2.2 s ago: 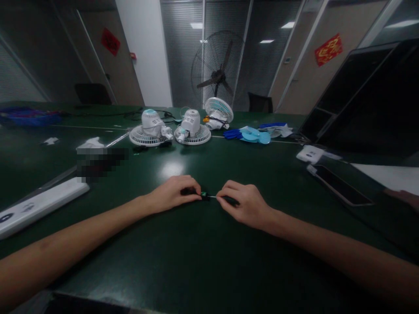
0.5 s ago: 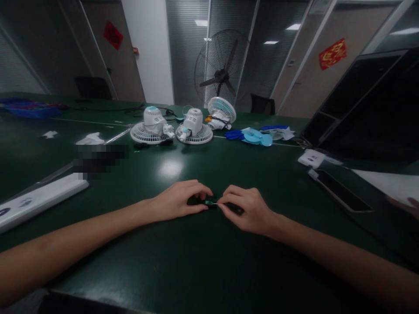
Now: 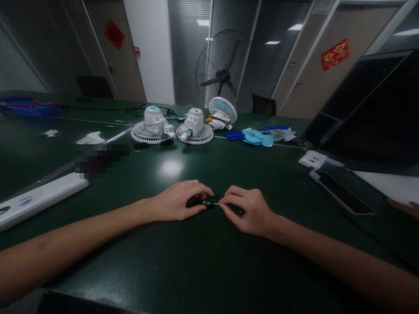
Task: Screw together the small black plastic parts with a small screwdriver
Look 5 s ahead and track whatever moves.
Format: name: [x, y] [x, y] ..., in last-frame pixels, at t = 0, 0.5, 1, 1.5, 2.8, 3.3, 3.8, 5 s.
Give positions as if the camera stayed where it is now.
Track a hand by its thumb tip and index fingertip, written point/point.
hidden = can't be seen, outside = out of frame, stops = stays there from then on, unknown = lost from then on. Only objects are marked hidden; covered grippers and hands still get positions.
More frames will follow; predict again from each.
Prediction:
small black-handled screwdriver: [230, 208] [229, 209] [227, 205] [232, 199] [234, 202] stops
small black plastic part with green circuit board: [208, 204] [208, 205] [210, 202] [209, 202] [156, 155] stops
left hand: [204, 210]/[213, 197] [206, 210]/[214, 197] [207, 213]/[216, 194] [205, 202]/[214, 199] [155, 154]/[153, 156] [149, 155]/[149, 152] [158, 156]/[158, 151] [156, 152]/[155, 151]
right hand: [224, 207]/[221, 207] [224, 208]/[219, 207] [223, 205]/[218, 202] [226, 199]/[221, 197] [227, 203]/[222, 201] stops

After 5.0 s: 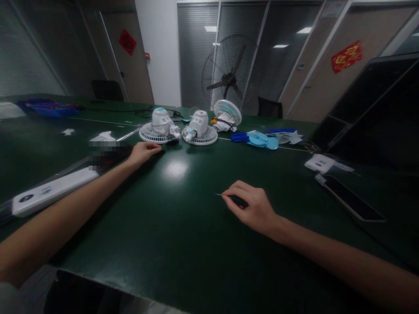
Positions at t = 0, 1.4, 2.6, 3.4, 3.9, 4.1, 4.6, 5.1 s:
small black-handled screwdriver: [234, 199] [232, 201] [233, 201] [233, 202] [231, 202] [230, 201] [229, 204] [229, 209]
small black plastic part with green circuit board: [161, 153] [177, 158] [212, 197] [212, 199] stops
left hand: [162, 150]/[161, 149] [175, 159]/[178, 156] [208, 204]/[217, 191] [211, 203]/[212, 199] [211, 203]/[211, 200] [211, 203]/[211, 200] [211, 206]/[212, 203] [210, 208]/[212, 204]
right hand: [226, 199]/[222, 197] [226, 201]/[222, 199] [227, 200]/[223, 199] [227, 202]/[224, 202] [225, 202]/[224, 201] [225, 202]/[224, 201] [224, 204]/[222, 203] [224, 208]/[222, 208]

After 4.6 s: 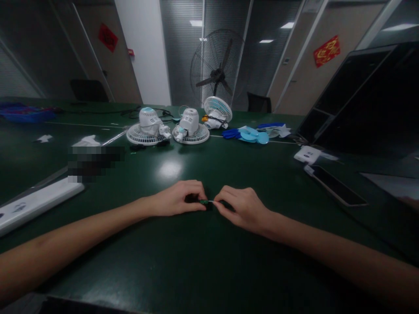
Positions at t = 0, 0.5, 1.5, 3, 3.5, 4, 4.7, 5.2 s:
small black-handled screwdriver: [223, 204] [223, 210] [229, 198] stops
small black plastic part with green circuit board: [205, 203] [203, 203] [185, 183] [165, 162] stops
left hand: [205, 209]/[205, 205] [204, 210]/[206, 206] [181, 188]/[189, 182] [161, 157]/[159, 157] [163, 155]/[162, 154] [172, 164]/[177, 161] [165, 153]/[167, 151] [164, 159]/[166, 156]

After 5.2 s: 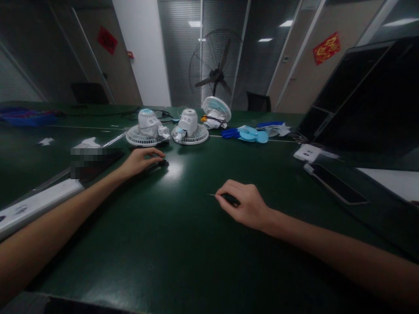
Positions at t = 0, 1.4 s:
small black plastic part with green circuit board: [164, 164] [185, 180]
left hand: [162, 160]/[164, 157] [182, 182]/[184, 178]

